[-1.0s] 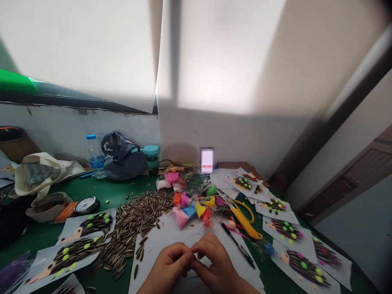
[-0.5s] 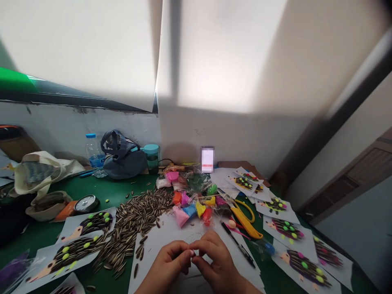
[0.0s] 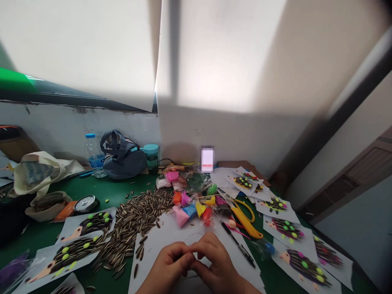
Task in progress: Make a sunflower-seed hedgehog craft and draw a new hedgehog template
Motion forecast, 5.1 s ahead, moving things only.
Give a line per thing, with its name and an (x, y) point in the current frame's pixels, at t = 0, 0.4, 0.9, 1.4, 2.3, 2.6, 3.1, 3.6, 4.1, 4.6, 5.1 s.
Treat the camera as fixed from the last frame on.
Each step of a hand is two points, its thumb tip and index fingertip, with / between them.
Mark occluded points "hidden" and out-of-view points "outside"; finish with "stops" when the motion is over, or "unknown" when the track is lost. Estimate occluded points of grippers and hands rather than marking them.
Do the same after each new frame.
small piece of pale pink clay: (195, 256) (195, 254) (193, 255) (195, 254) (194, 256) (194, 255) (193, 255) (196, 257) (194, 256) (193, 254) (192, 248)
left hand: (194, 254)/(192, 266) (194, 252)/(196, 261) (194, 252)/(194, 262) (195, 252)/(195, 259) (194, 252)/(191, 267) (195, 252)/(193, 263) (196, 256)/(193, 259) (196, 253)/(194, 263) (198, 258)/(195, 266) (195, 251)/(194, 263) (192, 247)/(188, 257)
right hand: (190, 263)/(189, 255) (191, 263)/(190, 254) (192, 259)/(189, 251) (194, 261)/(188, 251) (193, 261)/(190, 255) (192, 266)/(189, 255) (194, 257)/(189, 251) (193, 260)/(189, 257) (191, 261)/(186, 256) (194, 256)/(189, 255) (195, 251)/(190, 249)

